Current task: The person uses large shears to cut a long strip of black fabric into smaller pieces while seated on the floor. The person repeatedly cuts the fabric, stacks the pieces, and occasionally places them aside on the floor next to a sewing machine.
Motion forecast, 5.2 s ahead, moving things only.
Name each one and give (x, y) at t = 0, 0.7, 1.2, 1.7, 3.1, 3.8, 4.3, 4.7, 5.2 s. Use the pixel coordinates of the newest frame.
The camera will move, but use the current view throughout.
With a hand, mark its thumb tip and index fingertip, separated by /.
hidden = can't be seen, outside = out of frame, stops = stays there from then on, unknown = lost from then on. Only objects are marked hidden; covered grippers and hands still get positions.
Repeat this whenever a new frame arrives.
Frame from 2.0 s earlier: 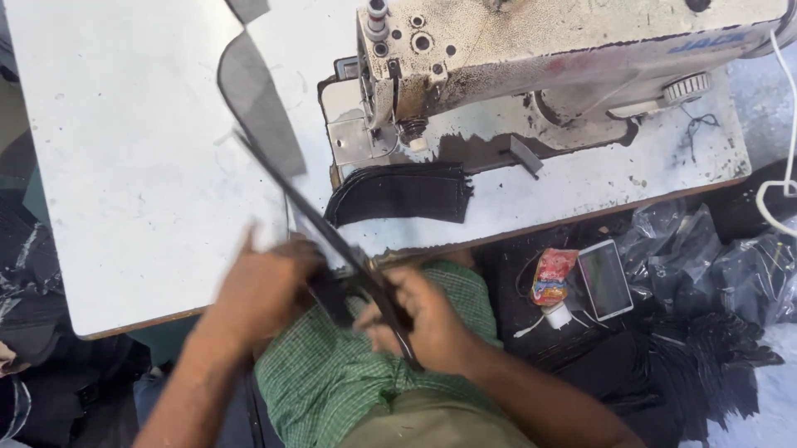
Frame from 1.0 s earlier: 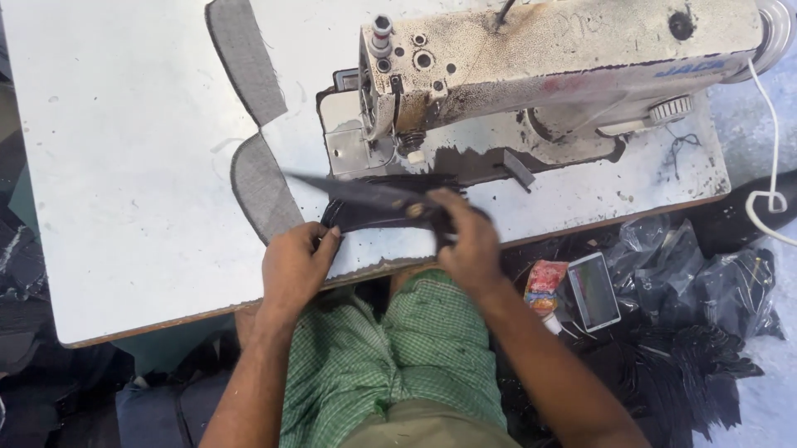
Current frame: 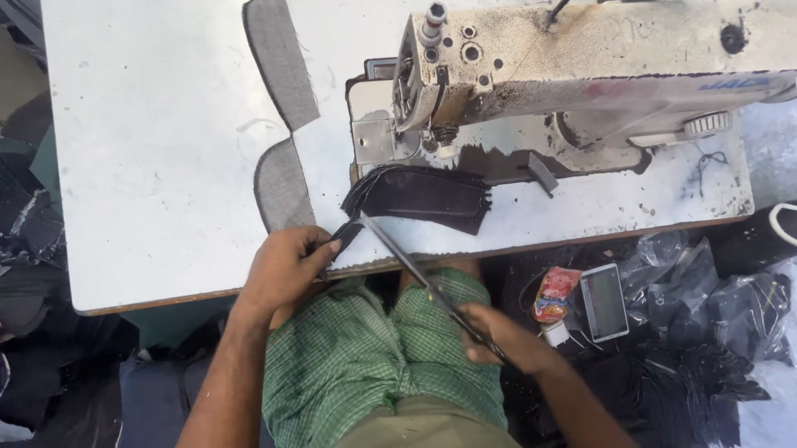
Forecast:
large black shears: (432, 289) (430, 282) (393, 219) (410, 315) (525, 158) stops
long strip of linked black and grey fabric pieces: (289, 137) (284, 145) (258, 150) (266, 157) (215, 152) stops
thick stack of black fabric pieces: (418, 198) (418, 198) (418, 198) (418, 198) (418, 198) (405, 241) (402, 269) (390, 281) (381, 284)
small black fabric scrap: (345, 234) (340, 261) (354, 249) (351, 246) (322, 243) stops
left hand: (336, 245)/(330, 249) (333, 268)/(329, 275) (311, 282)/(306, 283) (310, 272)/(308, 273) (274, 322)/(268, 307) (405, 277)/(408, 269) (406, 286)/(410, 273) (381, 229)/(386, 229) (358, 223)/(370, 231)
right hand: (462, 355)/(448, 308) (448, 344)/(447, 304) (402, 279)/(418, 242) (448, 371)/(433, 342) (478, 203)/(494, 161) (409, 244)/(432, 226) (431, 275)/(417, 271) (418, 303)/(400, 280) (414, 310)/(395, 294)

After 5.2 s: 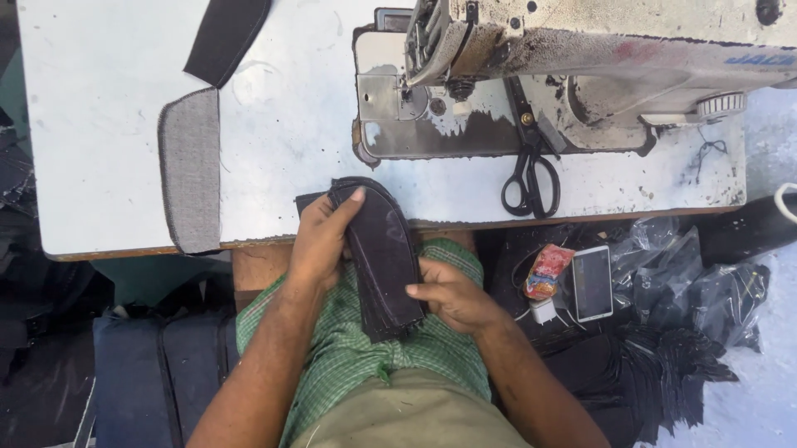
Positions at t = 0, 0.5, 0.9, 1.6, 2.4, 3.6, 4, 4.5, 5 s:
large black shears: (528, 139) (528, 139) (528, 139) (528, 139) (528, 139) (531, 133) (509, 190) (417, 236) (411, 226)
long strip of linked black and grey fabric pieces: (204, 100) (204, 100) hidden hidden hidden (216, 92) (206, 154) (270, 129) (342, 121)
thick stack of black fabric pieces: (381, 259) (390, 264) (439, 256) (620, 428) (596, 427) hidden hidden hidden hidden
left hand: (359, 195)/(370, 204) (373, 201)/(382, 207) (447, 214)/(444, 214) (405, 194)/(401, 193) (399, 217)/(392, 209) (213, 255)/(205, 260) (160, 277)/(150, 256) (303, 249)/(290, 213) (339, 260)/(369, 202)
right hand: (409, 289)/(389, 272) (407, 295)/(394, 258) (441, 269)/(446, 233) (642, 440)/(638, 419) (639, 419)/(660, 427) (519, 198)/(544, 163) (499, 230)/(487, 214) (394, 305)/(418, 254) (404, 294)/(419, 250)

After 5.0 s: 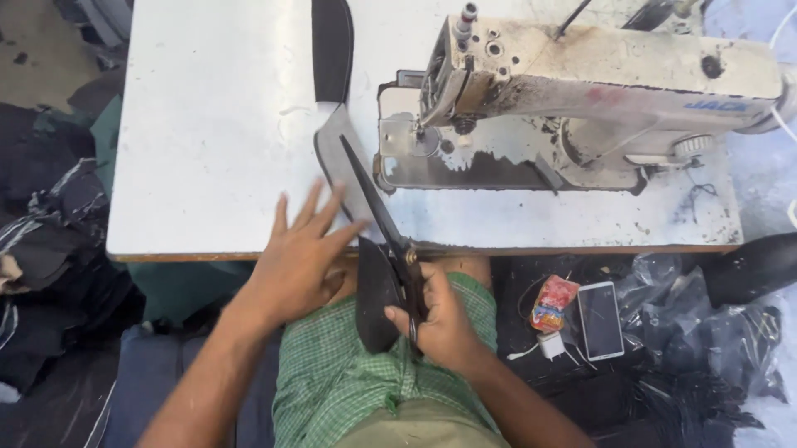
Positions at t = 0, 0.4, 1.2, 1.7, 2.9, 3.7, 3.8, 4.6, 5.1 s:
large black shears: (401, 249) (493, 226) (435, 295) (440, 266) (408, 288) (557, 226) (553, 206) (398, 199) (431, 298)
long strip of linked black and grey fabric pieces: (341, 156) (300, 163) (309, 157) (310, 159) (304, 173) (320, 154) (329, 146) (298, 160) (301, 165)
left hand: (335, 272)/(362, 222) (354, 253)/(348, 263) (348, 207)/(336, 224) (350, 245)/(340, 244) (333, 278)/(330, 278) (364, 256)/(354, 259) (372, 235)/(360, 241) (339, 270)/(329, 264) (339, 264)/(333, 265)
right hand: (392, 309)/(407, 269) (473, 286)/(488, 259) (439, 365)/(433, 340) (444, 320)/(428, 314) (415, 354)/(421, 320) (494, 264)/(533, 248) (492, 245)/(529, 234) (415, 234)/(430, 209) (448, 366)/(438, 331)

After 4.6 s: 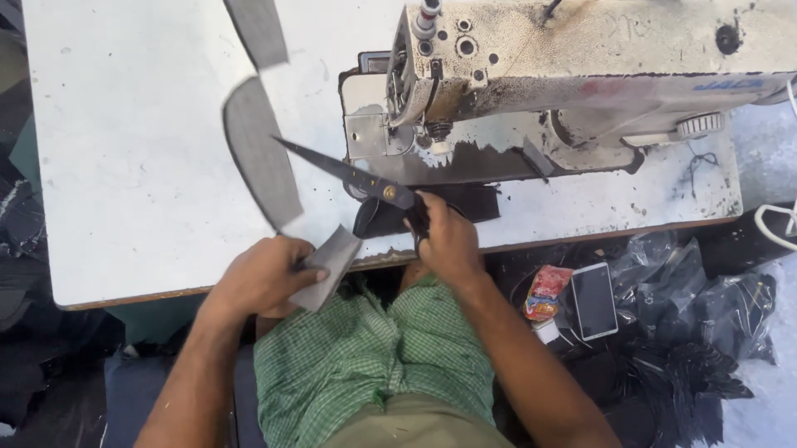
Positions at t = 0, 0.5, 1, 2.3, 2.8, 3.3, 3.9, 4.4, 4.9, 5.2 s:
large black shears: (385, 190) (430, 296) (430, 307) (517, 230) (439, 214) (395, 232) (415, 260) (446, 275) (487, 194) (392, 198)
long strip of linked black and grey fabric pieces: (264, 149) (269, 155) (267, 156) (261, 174) (279, 171) (267, 171) (285, 181) (269, 158) (280, 117) (275, 115)
left hand: (326, 271)/(315, 263) (325, 264)/(319, 264) (324, 268)/(320, 268) (301, 285)/(309, 263) (315, 287)/(333, 282) (305, 273)/(310, 257) (309, 369)/(358, 317) (314, 289)/(316, 291) (370, 203)/(357, 208) (362, 204)/(345, 209)
right hand: (407, 220)/(422, 191) (450, 359)/(438, 319) (445, 348)/(433, 322) (473, 280)/(505, 247) (411, 284)/(437, 236) (379, 314)/(391, 263) (395, 331)/(411, 272) (432, 330)/(448, 281) (486, 209)/(511, 190) (414, 221)/(432, 191)

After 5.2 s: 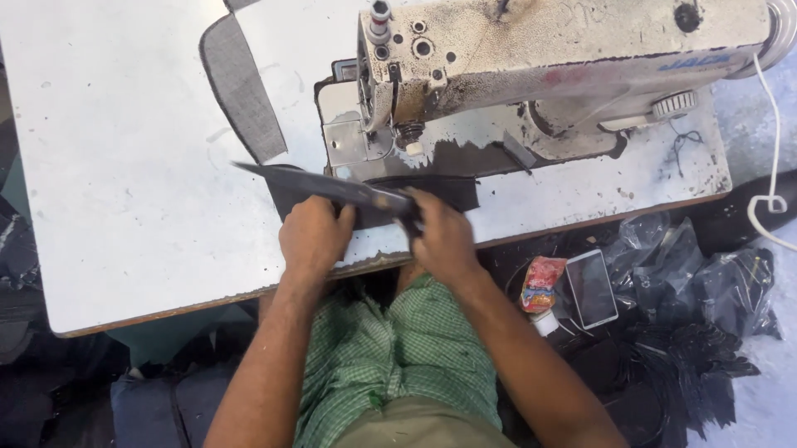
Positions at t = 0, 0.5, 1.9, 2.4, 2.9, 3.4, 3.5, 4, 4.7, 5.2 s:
large black shears: (377, 199) (371, 184) (340, 236) (428, 274) (467, 181) (352, 190) (352, 198) (408, 268) (405, 285) (403, 231)
long strip of linked black and grey fabric pieces: (255, 124) (246, 137) (284, 149) (255, 158) (261, 130) (257, 138) (250, 159) (245, 177) (241, 176) (275, 174)
left hand: (349, 207)/(333, 213) (305, 269)/(294, 261) (269, 329)/(279, 279) (305, 331)/(304, 322) (349, 224)/(340, 231) (324, 252)/(309, 255) (310, 275)/(299, 277) (308, 274)/(315, 273) (303, 288)/(307, 286) (299, 313)/(305, 291)
right hand: (402, 221)/(417, 189) (397, 221)/(415, 188) (342, 301)/(348, 260) (436, 331)/(440, 287) (486, 212)/(500, 179) (399, 227)/(396, 190) (396, 230)/(395, 192) (429, 334)/(425, 291) (428, 338)/(424, 313) (389, 302)/(404, 255)

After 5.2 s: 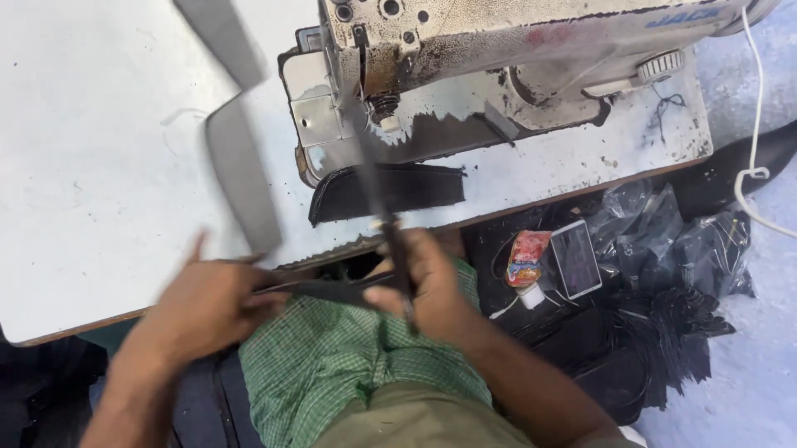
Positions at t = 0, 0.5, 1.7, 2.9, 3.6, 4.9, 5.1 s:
large black shears: (386, 221) (487, 148) (378, 260) (334, 233) (449, 171) (325, 198) (357, 247)
long strip of linked black and grey fabric pieces: (244, 168) (233, 133) (221, 161) (242, 153) (236, 122) (192, 155) (190, 156)
left hand: (281, 313)/(287, 289) (325, 235)/(314, 243) (278, 262)/(282, 265) (281, 318)/(282, 297) (308, 214)/(297, 216) (269, 265)/(269, 261) (269, 264)/(271, 260)
right hand: (375, 296)/(389, 247) (450, 193)/(487, 173) (405, 323)/(403, 294) (344, 316)/(349, 263) (435, 196)/(467, 180) (364, 232)/(371, 187) (386, 311)/(380, 260)

